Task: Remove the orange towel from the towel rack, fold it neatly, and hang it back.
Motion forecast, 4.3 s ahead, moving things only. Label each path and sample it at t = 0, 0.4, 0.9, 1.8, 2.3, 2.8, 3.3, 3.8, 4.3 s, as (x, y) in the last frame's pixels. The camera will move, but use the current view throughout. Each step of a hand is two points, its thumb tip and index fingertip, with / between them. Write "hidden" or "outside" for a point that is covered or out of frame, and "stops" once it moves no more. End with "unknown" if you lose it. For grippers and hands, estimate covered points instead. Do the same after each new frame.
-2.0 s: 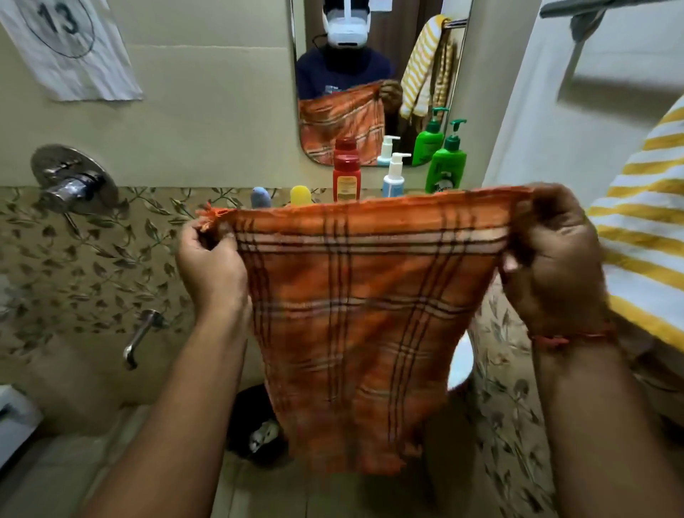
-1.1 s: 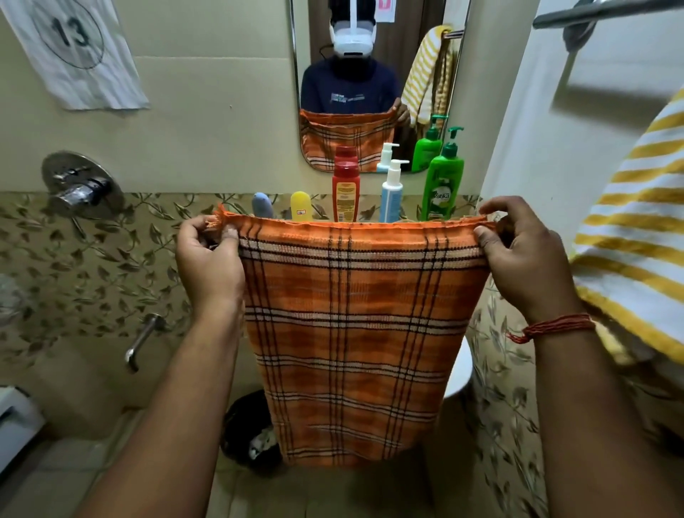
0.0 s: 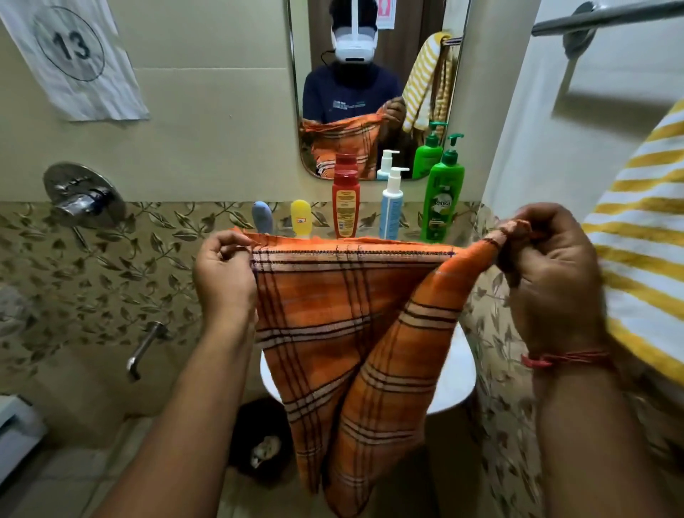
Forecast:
orange plaid towel: (363, 352) (369, 362) (355, 374) (344, 350) (348, 355) (341, 364) (332, 344) (333, 339) (340, 332)
left hand: (251, 259)/(257, 239) (284, 251)/(298, 238) (345, 248)/(361, 237) (326, 225)/(331, 221) (327, 249)/(338, 243) (327, 261)/(339, 256) (302, 243)/(308, 239) (294, 248)/(301, 244) (302, 234)/(310, 230)
right hand: (498, 229)/(502, 219) (421, 250)/(422, 242) (350, 245)/(365, 233) (360, 320)/(356, 302) (370, 331)/(382, 307) (361, 349)/(383, 327) (361, 315)/(375, 309) (381, 288)/(375, 280) (367, 256)/(377, 259)

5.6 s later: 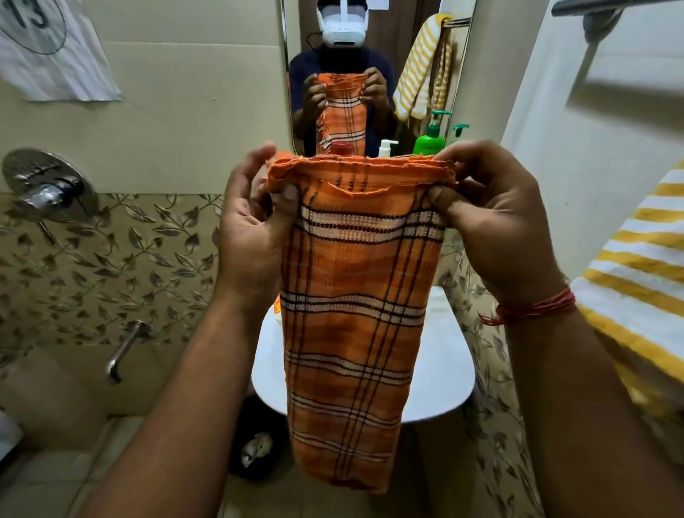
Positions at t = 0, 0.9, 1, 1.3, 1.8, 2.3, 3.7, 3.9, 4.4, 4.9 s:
orange plaid towel: (353, 315) (374, 304) (372, 316) (355, 323) (371, 325) (383, 351) (367, 261) (378, 225) (568, 63) (653, 64)
left hand: (293, 188)/(279, 159) (361, 262)/(366, 238) (353, 242)/(356, 222) (318, 239)/(347, 244) (360, 293)/(369, 270) (346, 263)/(353, 265) (316, 194)/(327, 168) (339, 140)/(347, 114) outside outside
right hand: (430, 189)/(431, 162) (423, 197)/(418, 175) (431, 243)/(409, 213) (396, 279)/(390, 254) (415, 275)/(409, 241) (419, 276)/(431, 245) (441, 200)/(438, 171) (456, 138)/(462, 122) outside outside

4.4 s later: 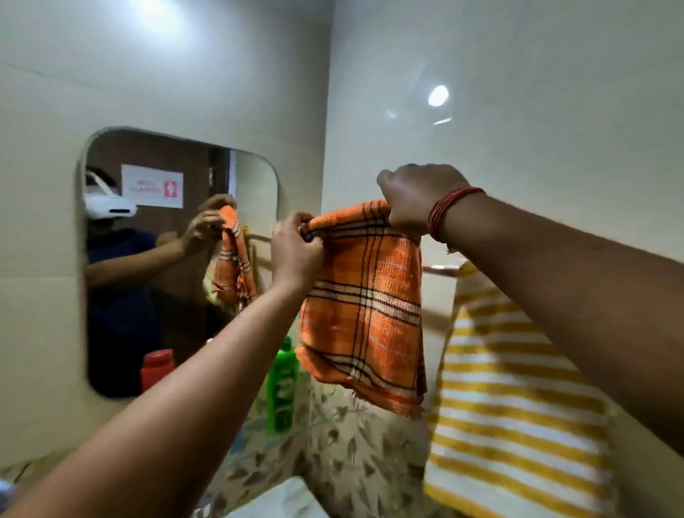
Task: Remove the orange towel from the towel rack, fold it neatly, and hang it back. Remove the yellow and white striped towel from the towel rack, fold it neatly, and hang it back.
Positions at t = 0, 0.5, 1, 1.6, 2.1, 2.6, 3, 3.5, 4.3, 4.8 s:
orange plaid towel: (363, 304) (396, 300) (409, 316) (405, 301) (397, 307) (395, 307) (387, 297) (385, 294) stops
left hand: (319, 239)/(318, 224) (403, 228)/(397, 220) (394, 238)/(390, 251) (344, 282)/(350, 267) (336, 308)/(334, 306) (300, 317)/(305, 313) (366, 333)/(373, 294) (395, 351)/(395, 318) (378, 346)/(387, 339) (396, 344)/(404, 324)
right hand: (400, 202)/(394, 195) (424, 203)/(417, 192) (400, 244)/(400, 252) (366, 265)/(385, 256) (364, 259)/(384, 257) (363, 259)/(386, 255) (362, 259)/(386, 258) (364, 259)/(387, 259) (405, 362)/(405, 355) (434, 346)/(444, 340)

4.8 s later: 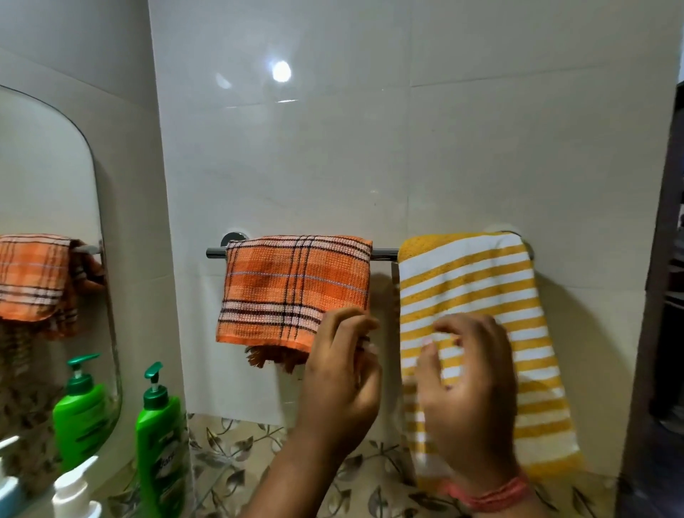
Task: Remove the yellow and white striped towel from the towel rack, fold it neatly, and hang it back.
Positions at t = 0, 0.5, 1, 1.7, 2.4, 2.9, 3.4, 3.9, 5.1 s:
yellow and white striped towel: (486, 320) (479, 357) (515, 352) (499, 410) outside outside outside outside outside
left hand: (372, 348)/(378, 324) (455, 298)/(437, 278) (489, 326)/(474, 319) (515, 486)/(433, 464) outside outside outside outside outside
right hand: (431, 338)/(434, 328) (489, 301)/(505, 276) (522, 362)/(505, 351) outside/(491, 505) outside outside outside (360, 423)/(346, 421) outside/(293, 489)

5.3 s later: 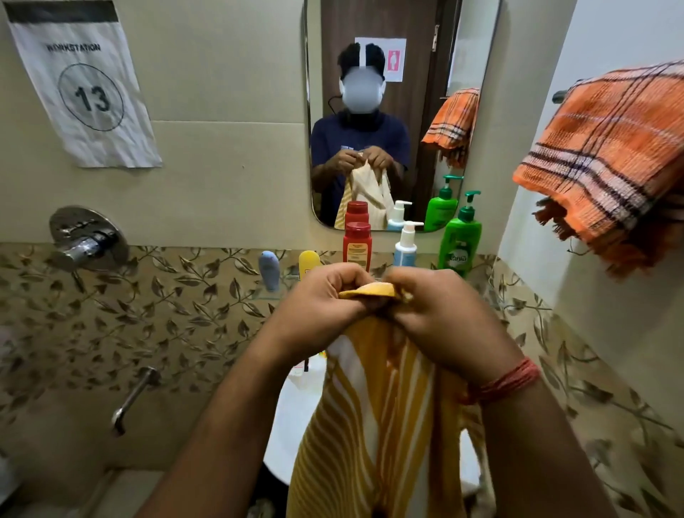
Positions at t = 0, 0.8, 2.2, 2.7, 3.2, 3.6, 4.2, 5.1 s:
yellow and white striped towel: (379, 422) (421, 379) (366, 387) (379, 387) (377, 383) (379, 383) (384, 366) (375, 366)
left hand: (382, 298)/(384, 304) (349, 316)/(351, 336) (378, 296)/(386, 283) (369, 311)/(351, 307) (368, 308)/(362, 299) (368, 315)/(365, 297) (353, 294)/(357, 300) (331, 263)/(336, 273)
right hand: (376, 306)/(374, 294) (456, 245)/(466, 260) (368, 294)/(362, 245) (368, 299)/(380, 292) (369, 301)/(382, 293) (376, 300)/(375, 301) (404, 267)/(412, 270) (385, 272)/(390, 268)

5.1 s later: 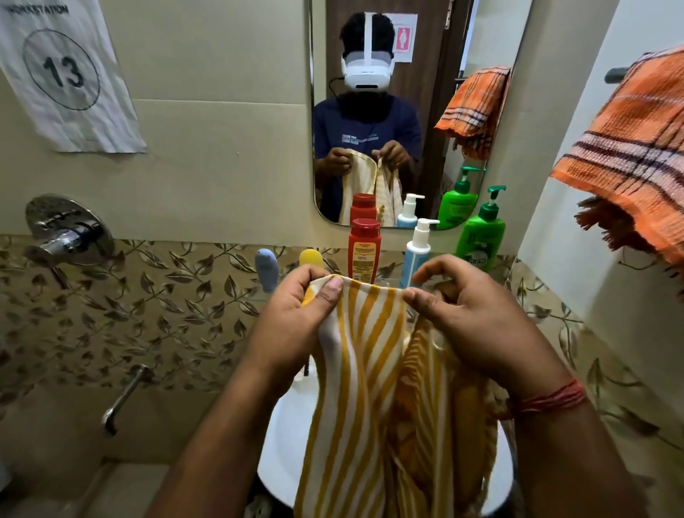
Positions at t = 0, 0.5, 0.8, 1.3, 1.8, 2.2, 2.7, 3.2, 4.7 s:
yellow and white striped towel: (390, 406) (394, 456) (397, 441) (374, 436) (360, 458) (356, 438) (359, 460) (353, 469) (357, 461)
left hand: (337, 276)/(343, 287) (435, 347)/(438, 321) (403, 312)/(404, 331) (322, 272)/(327, 273) (415, 333)/(394, 314) (354, 315)/(359, 306) (365, 334)/(372, 305) (356, 319)/(367, 313) (356, 331)/(367, 270)
right hand: (403, 289)/(409, 283) (423, 240)/(426, 242) (395, 283)/(408, 288) (418, 371)/(413, 371) (422, 273)/(417, 272) (426, 291)/(432, 287) (371, 328)/(367, 322) (353, 350)/(358, 314) (363, 309)/(372, 310)

